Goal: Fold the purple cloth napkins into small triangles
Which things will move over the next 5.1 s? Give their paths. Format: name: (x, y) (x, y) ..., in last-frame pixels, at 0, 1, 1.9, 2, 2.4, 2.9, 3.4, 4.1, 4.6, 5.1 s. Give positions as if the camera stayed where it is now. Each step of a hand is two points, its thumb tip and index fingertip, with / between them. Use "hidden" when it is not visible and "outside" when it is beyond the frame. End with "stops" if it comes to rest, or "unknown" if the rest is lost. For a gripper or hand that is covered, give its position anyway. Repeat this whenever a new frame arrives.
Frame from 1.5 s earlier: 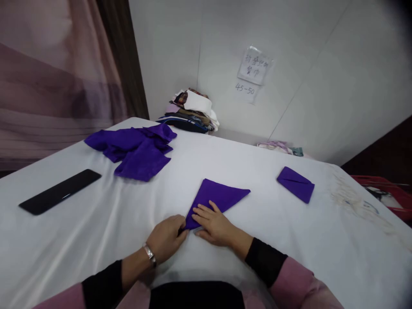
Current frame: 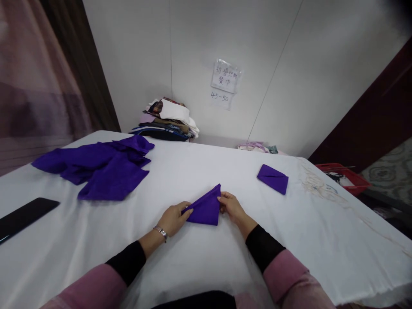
triangular folded purple napkin: (206, 210) (206, 210) (205, 208) (206, 209) (206, 209) (203, 216) (205, 218) (208, 221) stops
left hand: (192, 210)/(193, 209) (192, 208)/(196, 207) (186, 207)/(188, 202) (186, 207)/(188, 202) (186, 207)/(188, 204) (179, 215)/(181, 210) (178, 216)/(175, 216) (178, 222)/(178, 227) (183, 220)/(180, 227) (197, 220)/(201, 208)
right hand: (217, 198)/(217, 197) (217, 191)/(217, 188) (215, 189)/(214, 184) (215, 188)/(214, 185) (214, 188)/(213, 188) (220, 195)/(220, 198) (224, 199)/(223, 198) stops

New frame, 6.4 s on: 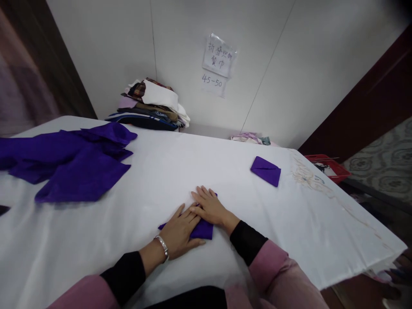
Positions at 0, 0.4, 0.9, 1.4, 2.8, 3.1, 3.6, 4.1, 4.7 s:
triangular folded purple napkin: (200, 223) (200, 224) (200, 214) (191, 206) (188, 208) (188, 209) (184, 209) stops
left hand: (204, 242)/(208, 214) (201, 240)/(206, 211) (192, 222)/(203, 207) (189, 195)/(185, 203) (196, 226)/(196, 200) (185, 223)/(186, 201) (152, 226)/(156, 212) (153, 218)/(157, 216) (150, 218)/(156, 214)
right hand: (191, 210)/(191, 193) (197, 202)/(195, 188) (213, 213)/(203, 202) (207, 207)/(205, 206) (191, 228)/(195, 202) stops

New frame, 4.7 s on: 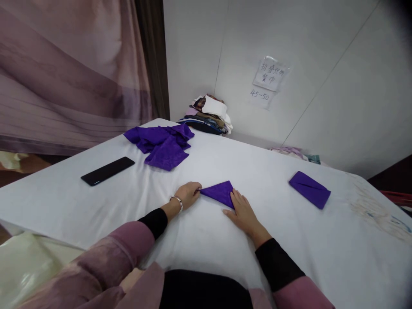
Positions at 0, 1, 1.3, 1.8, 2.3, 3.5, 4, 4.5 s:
left hand: (197, 191)/(201, 190) (196, 193)/(202, 195) (196, 194)/(202, 196) (188, 190)/(194, 189) (228, 205)/(227, 188) (233, 203)/(232, 186) (233, 202)/(231, 186) unknown

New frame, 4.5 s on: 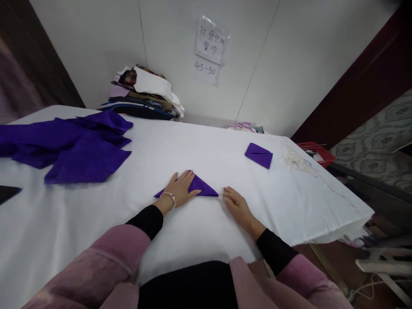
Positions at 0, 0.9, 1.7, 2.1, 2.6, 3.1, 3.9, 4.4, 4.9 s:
triangular folded purple napkin: (192, 187) (192, 186) (184, 190) (188, 186) (190, 184) (185, 186) (184, 185) (185, 187) (180, 185)
right hand: (225, 198)/(222, 195) (217, 194)/(217, 193) (176, 194)/(180, 172) (185, 192)/(189, 171) (205, 202)/(207, 181) (180, 191)/(184, 170) (181, 193)/(184, 174) stops

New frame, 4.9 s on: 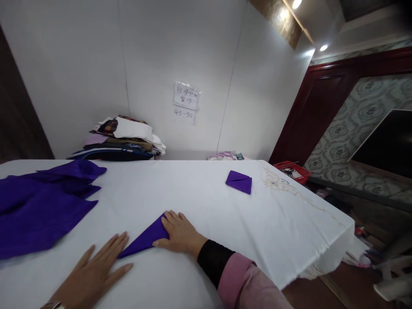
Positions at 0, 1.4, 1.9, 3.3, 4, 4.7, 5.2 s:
triangular folded purple napkin: (155, 233) (156, 232) (161, 232) (169, 229) (162, 232) (167, 231) (166, 231)
left hand: (123, 266)/(127, 239) (142, 246)/(141, 224) (166, 238)/(164, 217) (171, 238)/(168, 219) (166, 241)/(168, 219) (172, 241)/(168, 219) (172, 241)/(168, 219)
right hand: (154, 244)/(161, 218) (155, 245)/(161, 218) (158, 243)/(160, 217) (175, 253)/(179, 220) (148, 243)/(154, 216) (171, 246)/(173, 218) (170, 237)/(174, 211)

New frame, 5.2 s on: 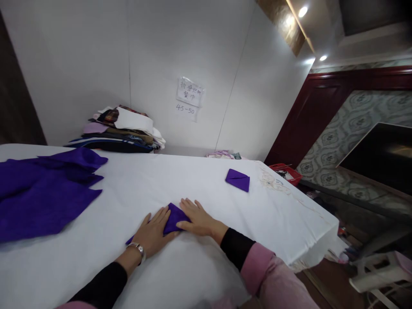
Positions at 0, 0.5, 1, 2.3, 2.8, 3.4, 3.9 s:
triangular folded purple napkin: (171, 221) (169, 225) (160, 227) (162, 224) (166, 227) (169, 194) (166, 224)
left hand: (176, 231)/(172, 211) (173, 235)/(172, 211) (139, 249)/(133, 228) (157, 227)/(155, 223) (157, 222)/(154, 225) (148, 201)/(152, 200) (157, 229)/(166, 218)

